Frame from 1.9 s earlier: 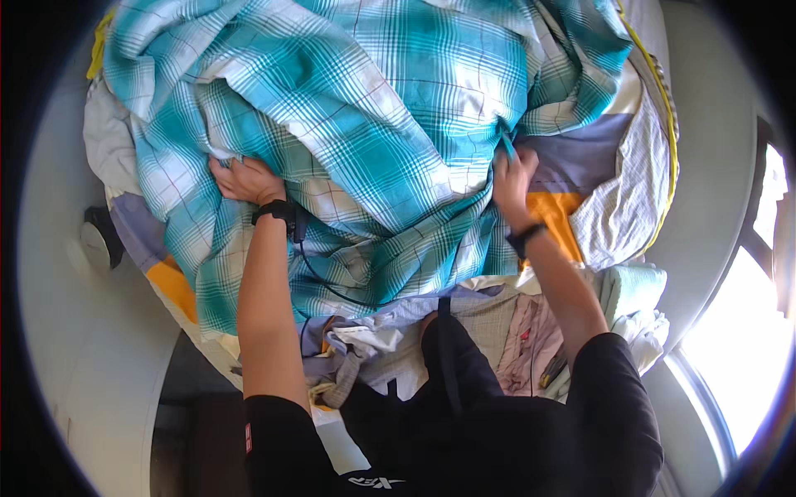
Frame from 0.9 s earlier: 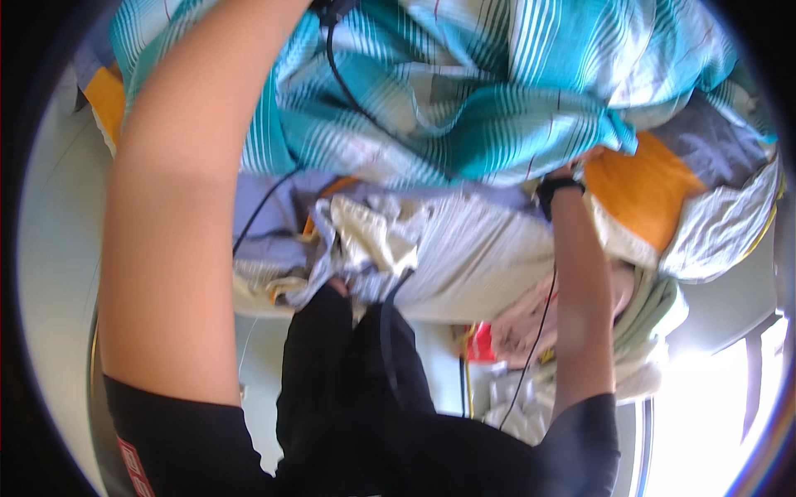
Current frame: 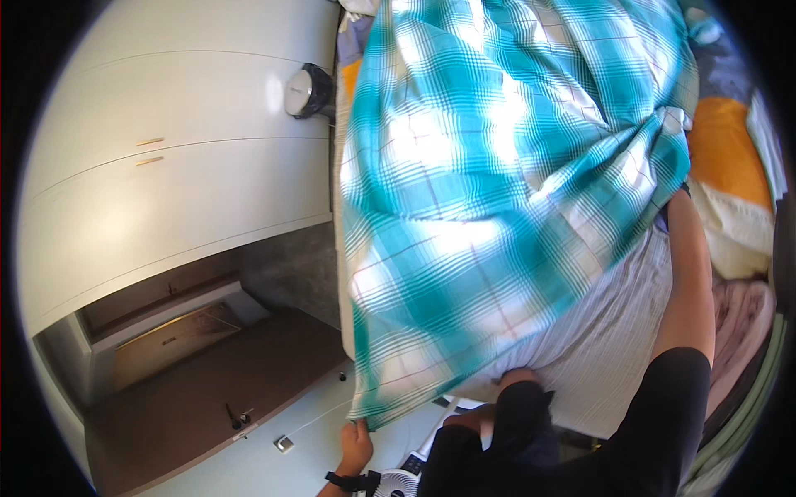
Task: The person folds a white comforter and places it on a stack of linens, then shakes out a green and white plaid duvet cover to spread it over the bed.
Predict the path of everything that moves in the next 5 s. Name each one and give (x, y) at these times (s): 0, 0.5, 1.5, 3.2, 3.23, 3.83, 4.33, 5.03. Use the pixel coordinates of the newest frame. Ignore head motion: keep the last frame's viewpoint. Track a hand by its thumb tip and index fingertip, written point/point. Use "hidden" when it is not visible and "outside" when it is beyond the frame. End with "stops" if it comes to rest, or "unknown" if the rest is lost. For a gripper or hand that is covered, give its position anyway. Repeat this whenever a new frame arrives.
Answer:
green and white plaid duvet cover: (498, 174) (516, 120) (555, 276) (592, 146) stops
left hand: (358, 418)/(365, 425) (359, 374)/(361, 378) (313, 368)/(320, 366) (365, 396)/(371, 401) (371, 403)/(375, 407) (290, 313)/(295, 315) (300, 310)/(302, 311) (271, 136)/(272, 142)
right hand: (657, 136)/(665, 136) (615, 368)/(618, 361) (630, 461)/(633, 459) (413, 354)/(420, 348) (422, 357)/(428, 351) (408, 362)/(416, 362) (389, 332)/(395, 339) (327, 110)/(341, 113)

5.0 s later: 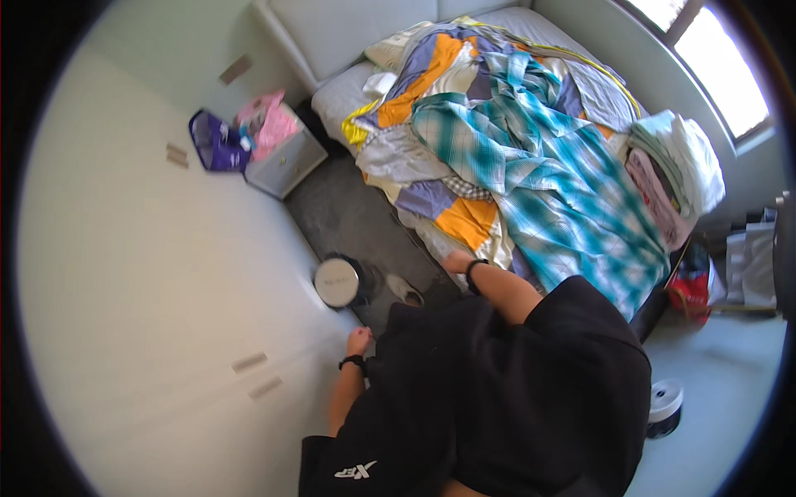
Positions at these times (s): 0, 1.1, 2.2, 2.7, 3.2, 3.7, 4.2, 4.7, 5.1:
green and white plaid duvet cover: (553, 186) (535, 196) (532, 173) (524, 131) (525, 122) (523, 121) (527, 123) (526, 128) (523, 133)
left hand: (367, 328)/(369, 335) (295, 179)/(292, 184) (436, 110)/(438, 118) (405, 46)/(411, 52) (412, 55)/(432, 40) (404, 67)/(419, 68) (402, 82)/(410, 87) (385, 82)/(408, 90) (408, 76)/(426, 75)
right hand: (444, 266)/(449, 266) (460, 173)/(462, 178) (423, 180)/(432, 184) (415, 73)/(421, 76) (433, 49)/(426, 51) (415, 71)/(416, 70) (406, 79)/(408, 75) (381, 85)/(387, 79) (415, 68)/(419, 66)

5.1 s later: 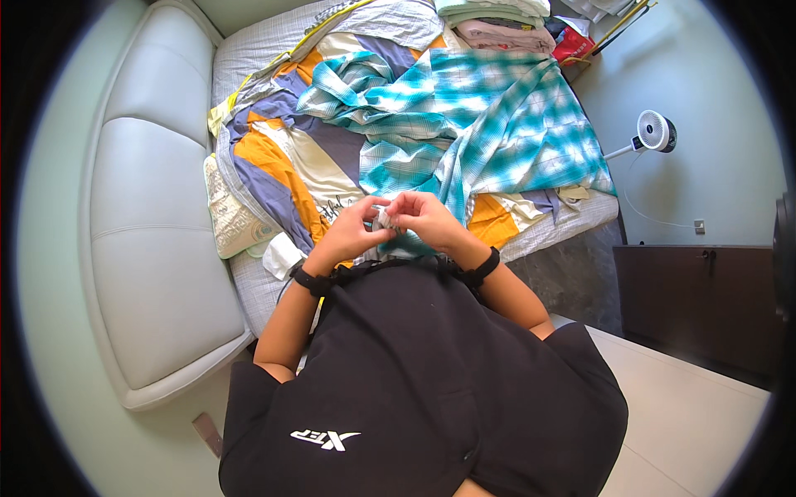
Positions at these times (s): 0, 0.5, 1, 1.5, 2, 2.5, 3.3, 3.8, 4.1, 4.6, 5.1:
green and white plaid duvet cover: (454, 130) (451, 129) (453, 130) (455, 136) (469, 152) (485, 149) (437, 165) (409, 156) (406, 167) (437, 218) (430, 209)
left hand: (391, 233)/(390, 207) (341, 205)/(341, 203) (401, 203)/(408, 194) (433, 190)/(424, 169) (433, 157)/(434, 153) (417, 106)/(434, 108) (311, 269)/(301, 254) (386, 250)/(395, 221) (389, 259)/(403, 255) (382, 202)/(399, 212) (353, 179)/(354, 168)
right hand: (392, 220)/(391, 213) (438, 192)/(431, 192) (415, 223)/(403, 192) (447, 216)/(450, 197) (657, 351)/(643, 291) (680, 402)/(656, 375) (469, 188)/(471, 190) (403, 193)/(403, 213) (412, 248)/(406, 257) (540, 338)/(472, 292) (517, 338)/(524, 345)

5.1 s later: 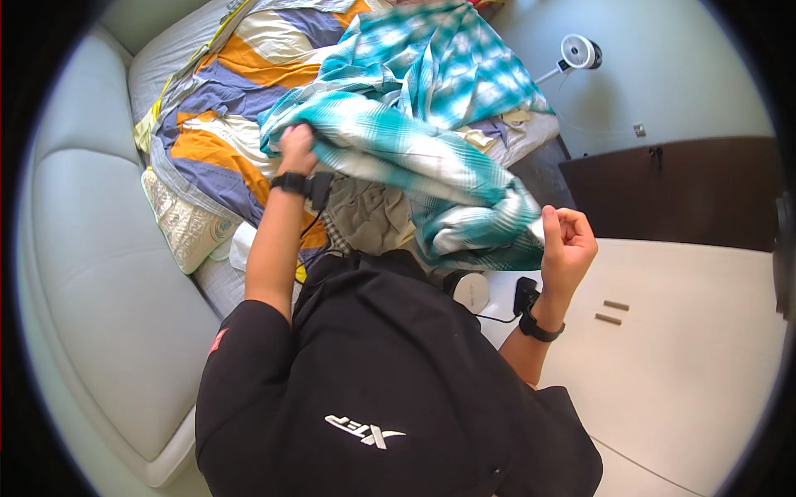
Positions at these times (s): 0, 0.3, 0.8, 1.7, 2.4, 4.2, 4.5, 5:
green and white plaid duvet cover: (417, 130) (397, 184) (385, 232) (369, 145) (386, 131) (416, 132) (411, 139) (391, 127)
left hand: (312, 136)/(310, 124) (223, 187)/(218, 183) (326, 243)/(345, 227) (361, 211)/(358, 180) (336, 134)/(328, 122) (350, 129)/(351, 128) (353, 126)/(353, 121) (408, 200)/(409, 164)
right hand: (549, 215)/(555, 221) (495, 422)/(498, 425) (404, 452)/(385, 451) (332, 228)/(355, 238) (439, 236)/(440, 238) (410, 201)/(400, 195) (430, 216)/(434, 224) (385, 199)/(388, 194)

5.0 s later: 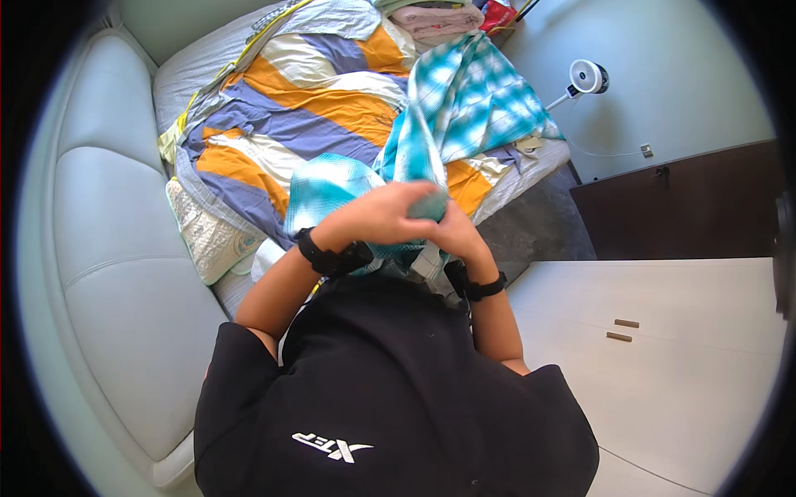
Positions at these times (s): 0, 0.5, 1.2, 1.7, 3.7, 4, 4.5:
green and white plaid duvet cover: (417, 155) (416, 161) (417, 171) (425, 157) hidden (366, 105) (394, 102)
left hand: (432, 222)/(433, 190) (370, 233)/(370, 206) (319, 197)/(311, 197) (384, 247)/(395, 239) unknown
right hand: (410, 221)/(412, 217) (432, 172)/(420, 172) (442, 180)/(439, 182) (398, 200)/(402, 202) (311, 261)/(266, 217) (366, 182)/(351, 146) (362, 176)/(385, 136)

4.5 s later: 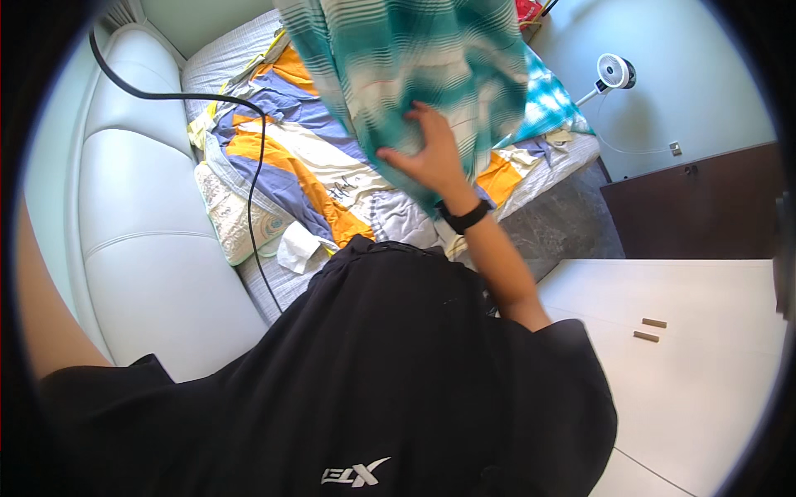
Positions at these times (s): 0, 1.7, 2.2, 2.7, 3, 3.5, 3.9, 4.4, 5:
green and white plaid duvet cover: (423, 81) (393, 124) (384, 123) (325, 117) (314, 137) (275, 109) (294, 121) (353, 117) (353, 117)
right hand: (391, 152)/(414, 114) (526, 272)/(534, 273) (517, 335)/(525, 328) (398, 306)/(404, 296) (308, 330)/(320, 323) (267, 352)/(270, 348) (261, 351)/(261, 340) (329, 295)/(333, 303) (493, 326)/(489, 332)

